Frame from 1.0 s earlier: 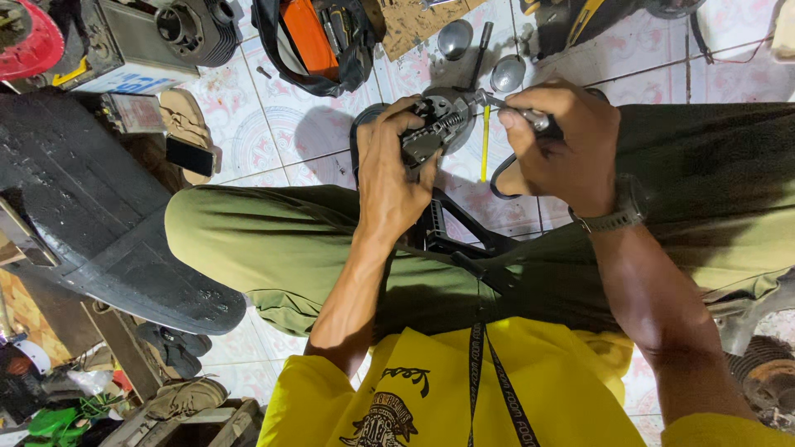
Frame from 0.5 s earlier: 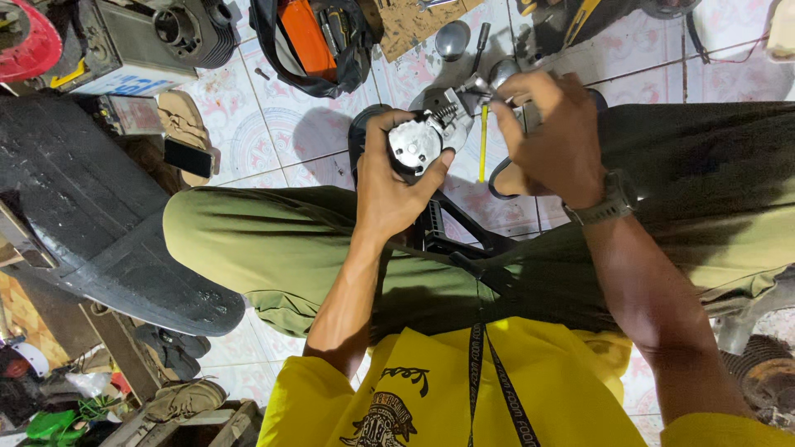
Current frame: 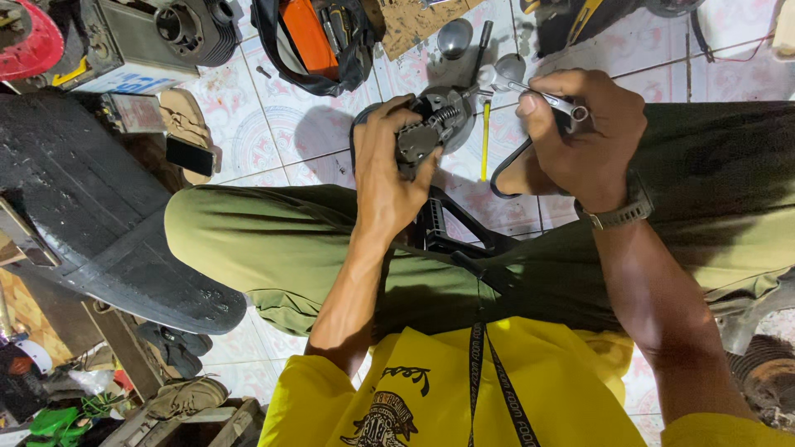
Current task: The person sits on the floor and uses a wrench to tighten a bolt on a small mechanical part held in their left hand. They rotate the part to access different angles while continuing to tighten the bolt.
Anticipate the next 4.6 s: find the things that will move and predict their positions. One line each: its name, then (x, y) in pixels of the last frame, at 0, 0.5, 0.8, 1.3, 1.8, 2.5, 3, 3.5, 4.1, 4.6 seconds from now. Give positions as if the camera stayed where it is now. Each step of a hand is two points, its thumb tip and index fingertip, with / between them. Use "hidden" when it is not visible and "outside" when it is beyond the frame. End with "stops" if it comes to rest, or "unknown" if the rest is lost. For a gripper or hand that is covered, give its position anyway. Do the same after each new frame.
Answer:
gray metal mechanical part with spring: (430, 132) (432, 125) (435, 125) (426, 128) (418, 128) (429, 126) (428, 130) (412, 124) (429, 128) (427, 130)
silver combination wrench: (540, 96) (524, 103) (517, 107) (497, 119) (529, 104) (520, 109) (512, 118) (522, 110) (528, 108) (511, 125)
left hand: (434, 150)/(418, 120) (416, 145)/(422, 127) (420, 146)/(426, 127) (443, 148)/(408, 115) (432, 148)/(401, 113) (412, 150)/(422, 125) (422, 155)/(420, 125) (426, 144)/(393, 107) (418, 152)/(421, 128) (438, 156)/(415, 117)
right hand: (528, 99)/(538, 85) (519, 102)/(525, 85) (507, 111)/(521, 81) (491, 121)/(481, 109) (520, 112)/(520, 95) (513, 114)/(509, 107) (502, 128)/(496, 113) (518, 119)/(525, 97) (530, 104)/(526, 107) (499, 129)/(496, 116)

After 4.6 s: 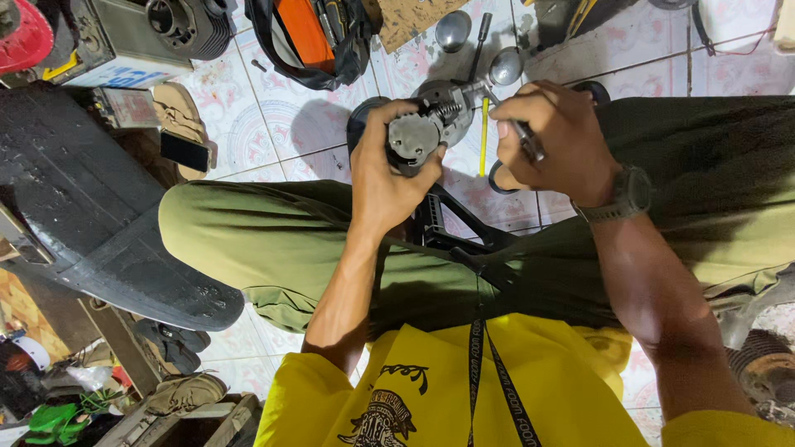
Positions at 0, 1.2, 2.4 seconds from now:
gray metal mechanical part with spring: (426, 125) (429, 140) (409, 116)
silver combination wrench: (512, 120) (552, 75) (477, 149)
left hand: (437, 152)/(413, 112) (421, 164)/(431, 121) (413, 139)/(377, 91)
right hand: (500, 124)/(497, 111) (573, 48)/(542, 94) (474, 149)/(465, 167)

